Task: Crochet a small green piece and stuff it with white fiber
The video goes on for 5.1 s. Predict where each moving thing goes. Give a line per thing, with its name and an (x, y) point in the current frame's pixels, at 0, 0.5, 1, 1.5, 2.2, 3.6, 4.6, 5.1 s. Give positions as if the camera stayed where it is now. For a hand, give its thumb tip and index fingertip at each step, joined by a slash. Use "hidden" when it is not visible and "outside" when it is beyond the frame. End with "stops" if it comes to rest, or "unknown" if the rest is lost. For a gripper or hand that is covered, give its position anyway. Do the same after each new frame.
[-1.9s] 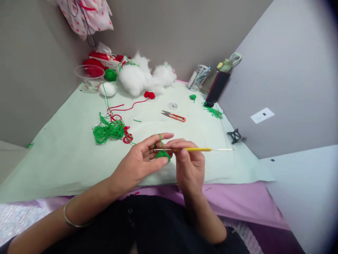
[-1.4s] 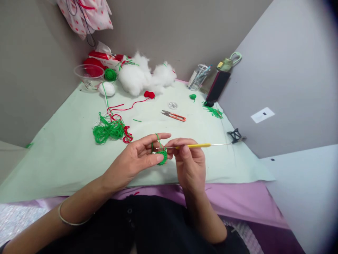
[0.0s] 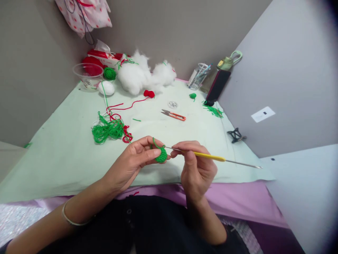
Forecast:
yellow-handled crochet hook: (208, 156) (195, 179) (198, 173) (193, 160) (201, 146) (187, 184) (248, 116) (211, 117)
small green crochet piece: (161, 155) (162, 156) (165, 158) (165, 161) (162, 158) (161, 162) (156, 145) (157, 117)
left hand: (164, 149)/(162, 147) (165, 153)/(162, 147) (167, 154)/(169, 139) (166, 158)/(162, 128) (164, 156)/(161, 128) (166, 150)/(170, 137) (162, 147)/(159, 144) (158, 118)/(162, 110)
right hand: (187, 150)/(179, 148) (172, 160)/(165, 155) (177, 155)/(174, 150) (171, 155)/(167, 151) (187, 148)/(179, 150) (169, 159)/(163, 156) (233, 112)/(223, 113) (163, 128)/(163, 105)

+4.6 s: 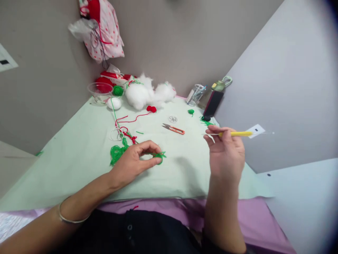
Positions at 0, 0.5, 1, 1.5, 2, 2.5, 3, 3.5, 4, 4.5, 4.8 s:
yellow-handled crochet hook: (239, 133) (207, 133) (185, 132) (169, 131) stops
small green crochet piece: (158, 157) (160, 132) (163, 120) (181, 107) (190, 103) (223, 99) (295, 109) (246, 107) hidden hidden hidden
tangled bunch of green yarn: (118, 152) (118, 152) (118, 152) (153, 124) (144, 112) (149, 114) (180, 129) (182, 146) (180, 148) (175, 148) (173, 148)
left hand: (163, 159)/(160, 156) (160, 133)/(164, 127) (158, 127)/(168, 118) (152, 127)/(156, 121) (148, 110)/(143, 115) (130, 111)/(134, 112) unknown
right hand: (223, 130)/(216, 131) (164, 142)/(165, 122) (162, 117)/(156, 126) (180, 108)/(175, 111) (189, 106)/(188, 111) (221, 104)/(222, 107) (288, 119)/(290, 117) (244, 114)/(239, 121) (177, 129)/(173, 126) (161, 132)/(160, 141) (165, 133)/(165, 143)

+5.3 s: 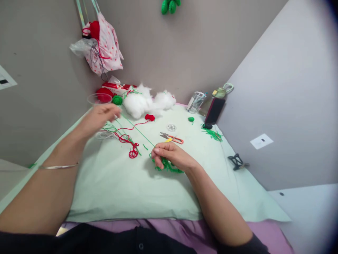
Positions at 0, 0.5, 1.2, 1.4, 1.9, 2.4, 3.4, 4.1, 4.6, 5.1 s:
tangled bunch of green yarn: (167, 165) (165, 162) (158, 156) (158, 157) (151, 157) (154, 157) (142, 148) (162, 154) (146, 155) (162, 159)
left hand: (125, 114)/(122, 122) (129, 124)/(127, 131) (110, 108)/(111, 114) (135, 123)/(136, 119) (153, 145)/(149, 148) (155, 149)/(150, 151) (144, 137)/(135, 144) unknown
right hand: (153, 150)/(153, 159) (154, 148)/(153, 157) (152, 147)/(151, 156) (151, 148)/(150, 157) (154, 146)/(153, 144) (160, 140)/(161, 142) (167, 142)/(168, 143) (233, 147)/(225, 149) (164, 145)/(161, 141) (154, 144)/(151, 149)

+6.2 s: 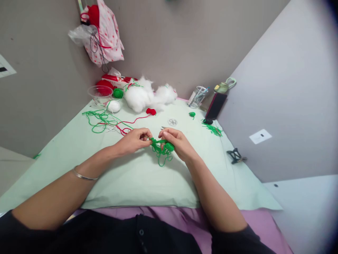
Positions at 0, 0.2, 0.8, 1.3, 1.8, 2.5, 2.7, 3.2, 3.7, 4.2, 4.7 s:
small green crochet piece: (168, 147) (158, 155) hidden hidden hidden hidden hidden hidden hidden hidden hidden
tangled bunch of green yarn: (160, 148) (158, 150) (152, 149) (152, 149) (153, 148) (152, 147) (151, 147) (153, 147) stops
left hand: (152, 144)/(151, 142) (154, 144)/(151, 143) (157, 140)/(153, 140) (156, 141)/(151, 141) (157, 139)/(151, 141) (156, 135)/(150, 138) (156, 134)/(151, 138) (159, 140)/(154, 142) (156, 136)/(154, 136) stops
right hand: (160, 134)/(160, 137) (155, 141)/(156, 141) (158, 138)/(159, 139) (158, 138)/(160, 137) (156, 138)/(158, 139) (157, 139)/(158, 138) (156, 138)/(158, 141) (160, 133)/(160, 137) (159, 135)/(159, 141) (161, 133)/(163, 140) (161, 137)/(160, 138)

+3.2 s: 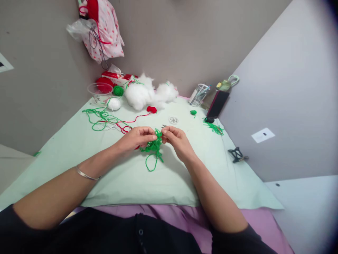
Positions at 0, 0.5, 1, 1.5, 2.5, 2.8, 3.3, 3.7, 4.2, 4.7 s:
small green crochet piece: hidden hidden hidden hidden (165, 147) (169, 144) (177, 139) (199, 136) hidden hidden
tangled bunch of green yarn: (154, 145) (155, 143) (155, 144) (155, 143) (153, 142) (151, 138) (124, 119) (142, 134) (148, 143) (155, 140)
left hand: (159, 138)/(154, 140) (157, 134)/(154, 134) (153, 136)/(151, 136) (155, 135)/(152, 135) (144, 121)/(142, 118) (140, 119)/(140, 115) (119, 102)/(115, 99) (139, 125)/(139, 124) (154, 133)/(151, 132) (157, 138)/(153, 138)
right hand: (161, 131)/(161, 135) (159, 133)/(159, 139) (161, 131)/(164, 138) (161, 135)/(161, 136) (157, 137)/(157, 139) (162, 134)/(164, 138) (178, 129)/(177, 132) (199, 124)/(199, 130) (151, 148)/(153, 149) (155, 139)/(159, 139)

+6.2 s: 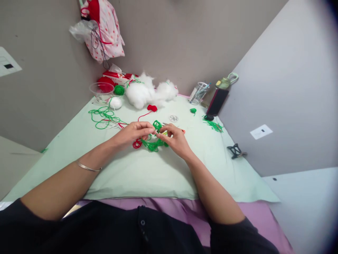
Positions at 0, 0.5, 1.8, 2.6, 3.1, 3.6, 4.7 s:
small green crochet piece: (160, 143) (160, 143) (160, 143) (160, 143) (160, 143) (160, 143) (226, 135)
tangled bunch of green yarn: (154, 138) (153, 140) (150, 136) (164, 134) (159, 135) (157, 139) (171, 103)
left hand: (155, 130)/(154, 135) (157, 129)/(154, 134) (149, 120)/(147, 123) (157, 130)/(154, 135) (154, 124)/(151, 128) (152, 120)/(150, 125) (107, 48)/(103, 55)
right hand: (157, 134)/(159, 135) (159, 134)/(158, 136) (163, 129)/(162, 131) (176, 122)/(171, 123) (168, 129)/(163, 132) (162, 131)/(161, 130) (252, 84)/(245, 96)

